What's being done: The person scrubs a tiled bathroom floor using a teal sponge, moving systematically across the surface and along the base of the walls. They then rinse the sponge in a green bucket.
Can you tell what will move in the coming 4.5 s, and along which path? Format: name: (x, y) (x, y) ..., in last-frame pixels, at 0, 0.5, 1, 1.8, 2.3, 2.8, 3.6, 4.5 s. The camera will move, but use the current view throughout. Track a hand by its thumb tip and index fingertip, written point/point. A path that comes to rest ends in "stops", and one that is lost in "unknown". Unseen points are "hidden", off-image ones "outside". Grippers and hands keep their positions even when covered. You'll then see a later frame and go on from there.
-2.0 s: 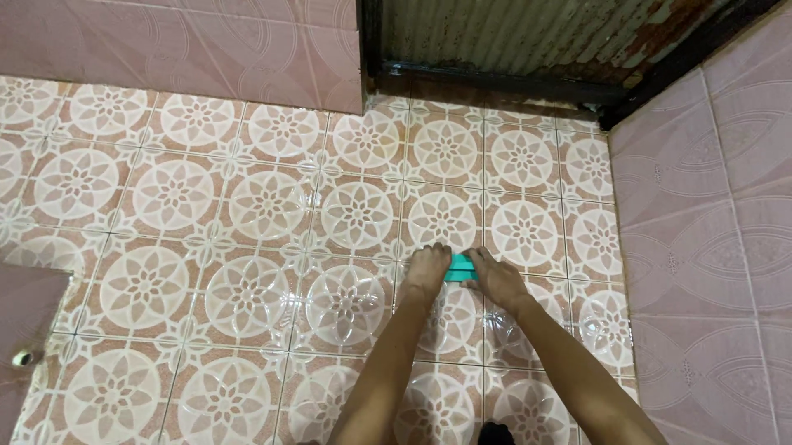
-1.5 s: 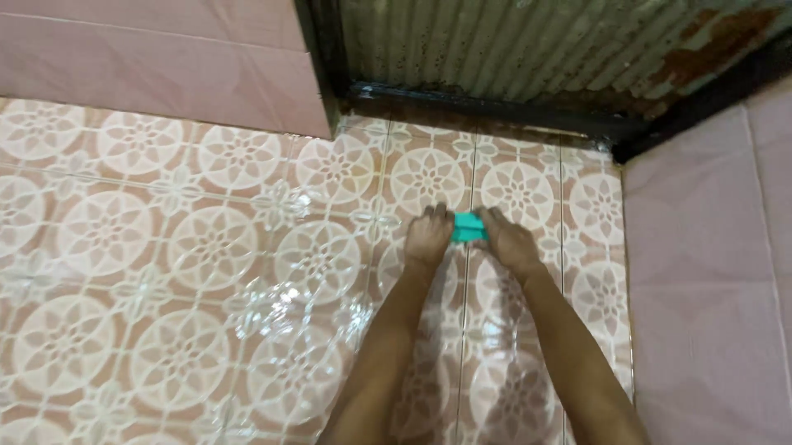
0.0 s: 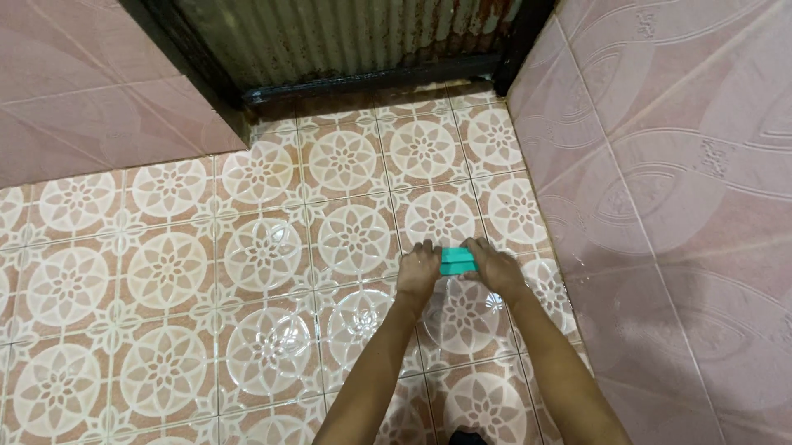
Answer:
teal scrub brush: (457, 260) (459, 152) (476, 140) (512, 265) (494, 151) (488, 121) (329, 261) (132, 263)
left hand: (435, 271)/(435, 255) (435, 155)/(440, 150) (457, 139)/(458, 137) (494, 262)/(495, 256) (479, 151)/(478, 146) (476, 123)/(475, 118) (310, 263)/(314, 263) (107, 271)/(105, 259)
right hand: (464, 277)/(463, 248) (472, 158)/(466, 136) (481, 154)/(480, 130) (527, 283)/(524, 258) (500, 144)/(506, 138) (507, 114)/(505, 121) (342, 273)/(333, 250) (147, 275)/(145, 246)

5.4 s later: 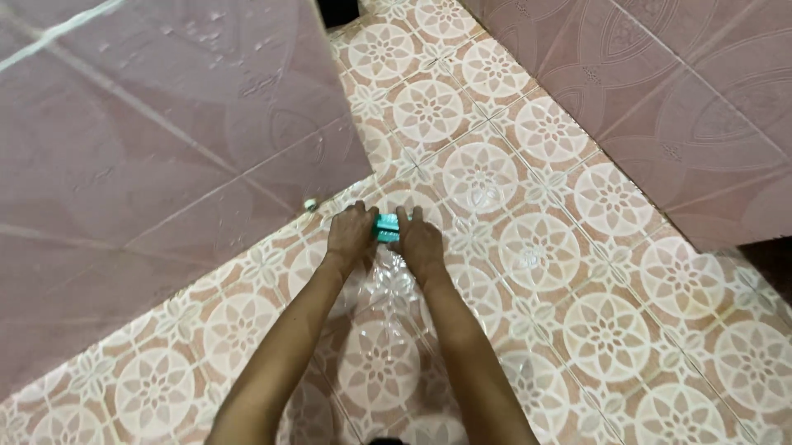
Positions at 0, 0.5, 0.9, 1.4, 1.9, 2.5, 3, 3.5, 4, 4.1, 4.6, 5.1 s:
teal scrub brush: (386, 227) (364, 248) (401, 185) (485, 172) (365, 198) (432, 181) (358, 210) (422, 185) (364, 210) (384, 198) (363, 211) (356, 214)
left hand: (371, 238)/(371, 216) (352, 265)/(349, 243) (384, 191)/(387, 180) (467, 170)/(468, 164) (350, 205)/(349, 191) (422, 166)/(426, 169) (342, 208)/(346, 207) (411, 172)/(415, 173) (348, 210)/(353, 204) (368, 196)/(373, 190) (345, 209)/(352, 206) (339, 226)/(345, 223)
right hand: (389, 247)/(400, 209) (369, 265)/(379, 238) (401, 202)/(417, 175) (481, 189)/(499, 165) (369, 213)/(380, 187) (422, 193)/(447, 172) (353, 229)/(370, 203) (411, 198)/(436, 175) (354, 230)/(373, 201) (374, 216)/(392, 193) (358, 228)/(376, 203) (353, 237)/(361, 204)

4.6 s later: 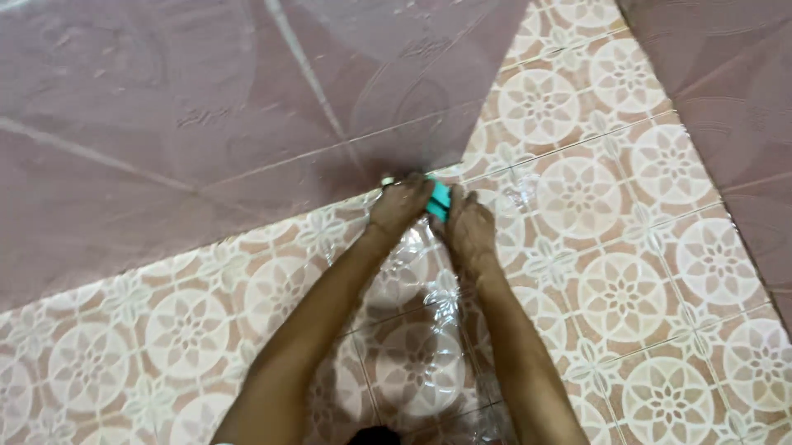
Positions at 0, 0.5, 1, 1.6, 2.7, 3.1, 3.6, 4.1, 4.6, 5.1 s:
teal scrub brush: (438, 200) (428, 200) (464, 201) (327, 217) (419, 188) (357, 203) (406, 189) (346, 200) (397, 191) (372, 197)
left hand: (419, 193)/(427, 191) (404, 208)/(411, 206) (447, 189)/(450, 192) (315, 232)/(314, 213) (401, 215)/(394, 192) (340, 225)/(332, 204) (388, 213)/(383, 194) (331, 220)/(323, 199) (380, 215)/(372, 194) (359, 220)/(351, 201)
right hand: (429, 217)/(454, 195) (422, 225)/(439, 193) (456, 217)/(473, 194) (325, 239)/(338, 209) (443, 188)/(454, 180) (383, 202)/(391, 196) (428, 187)/(435, 188) (370, 203)/(376, 198) (421, 188)/(429, 183) (396, 196)/(404, 191)

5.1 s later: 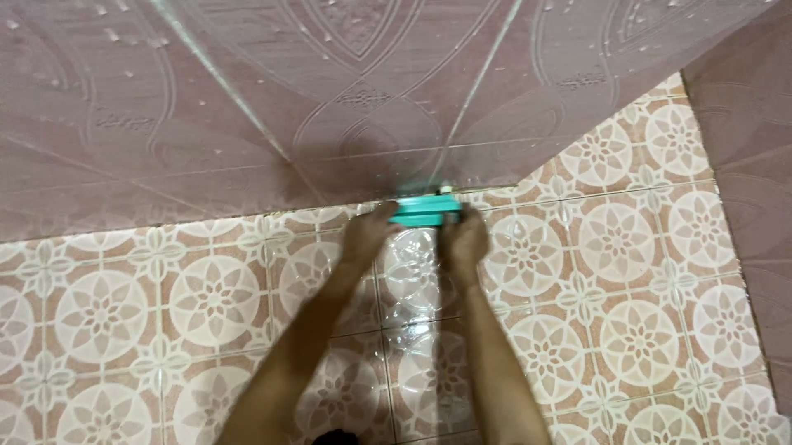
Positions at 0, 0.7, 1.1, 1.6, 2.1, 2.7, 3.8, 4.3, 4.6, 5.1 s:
teal scrub brush: (423, 210) (350, 224) (482, 207) (384, 216) (485, 206) (403, 212) (410, 212) (389, 211) (393, 208) (337, 220)
left hand: (405, 229)/(400, 209) (337, 249)/(327, 225) (460, 226)/(462, 206) (365, 237)/(364, 215) (463, 226)/(465, 205) (382, 233)/(380, 209) (387, 222)/(388, 202) (368, 228)/(367, 205) (372, 226)/(371, 208) (319, 244)/(316, 218)
right hand: (449, 214)/(456, 210) (377, 224)/(381, 217) (506, 214)/(512, 208) (405, 222)/(413, 212) (508, 209)/(516, 203) (428, 217)/(432, 214) (433, 219)/(441, 215) (412, 218)/(418, 215) (414, 216)/(419, 213) (359, 223)/(365, 217)

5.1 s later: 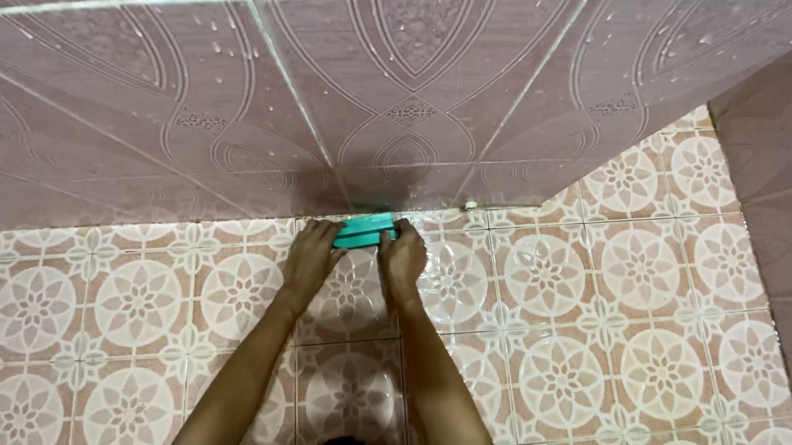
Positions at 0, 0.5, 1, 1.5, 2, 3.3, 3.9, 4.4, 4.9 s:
teal scrub brush: (364, 231) (444, 224) (391, 230) (352, 228) (359, 219) (412, 225) (226, 237) (444, 228) (503, 242)
left hand: (345, 253)/(344, 227) (418, 242)/(425, 222) (374, 242)/(370, 217) (327, 247)/(330, 223) (334, 234)/(333, 231) (376, 239)/(380, 232) (214, 258)/(207, 231) (416, 228)/(424, 224) (481, 262)/(482, 239)
right hand: (385, 235)/(391, 230) (465, 230)/(473, 225) (413, 237)/(419, 228) (367, 233)/(382, 236) (378, 227)/(387, 220) (431, 230)/(448, 225) (241, 239)/(254, 236) (462, 234)/(470, 231) (525, 245)/(532, 236)

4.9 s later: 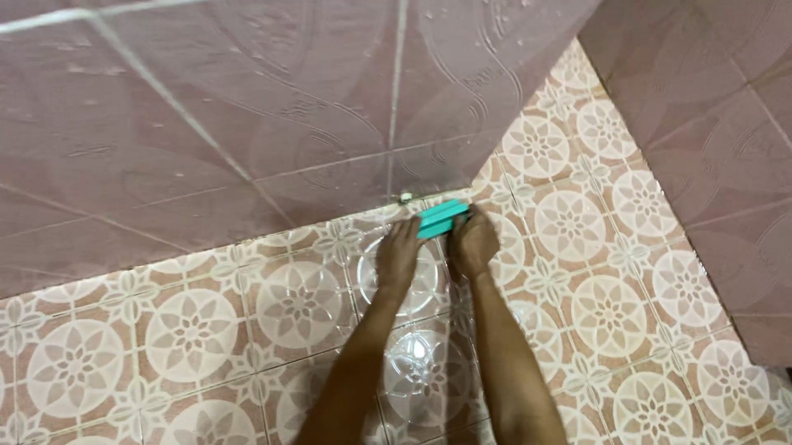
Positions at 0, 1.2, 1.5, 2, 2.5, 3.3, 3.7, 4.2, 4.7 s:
teal scrub brush: (439, 219) (199, 285) (309, 247) (443, 230) (295, 267) (428, 252) (278, 294) (480, 272) (630, 71)
left hand: (424, 242)/(419, 220) (184, 311)/(171, 284) (290, 260)/(283, 242) (430, 257)/(427, 249) (293, 288)/(285, 265) (418, 272)/(411, 253) (276, 319)/(264, 297) (464, 290)/(463, 271) (564, 81)/(557, 46)
right hand: (459, 217)/(465, 208) (228, 276)/(235, 260) (336, 244)/(341, 232) (464, 230)/(468, 224) (329, 262)/(333, 248) (449, 253)/(446, 236) (310, 293)/(302, 273) (509, 268)/(501, 252) (741, 61)/(742, 40)

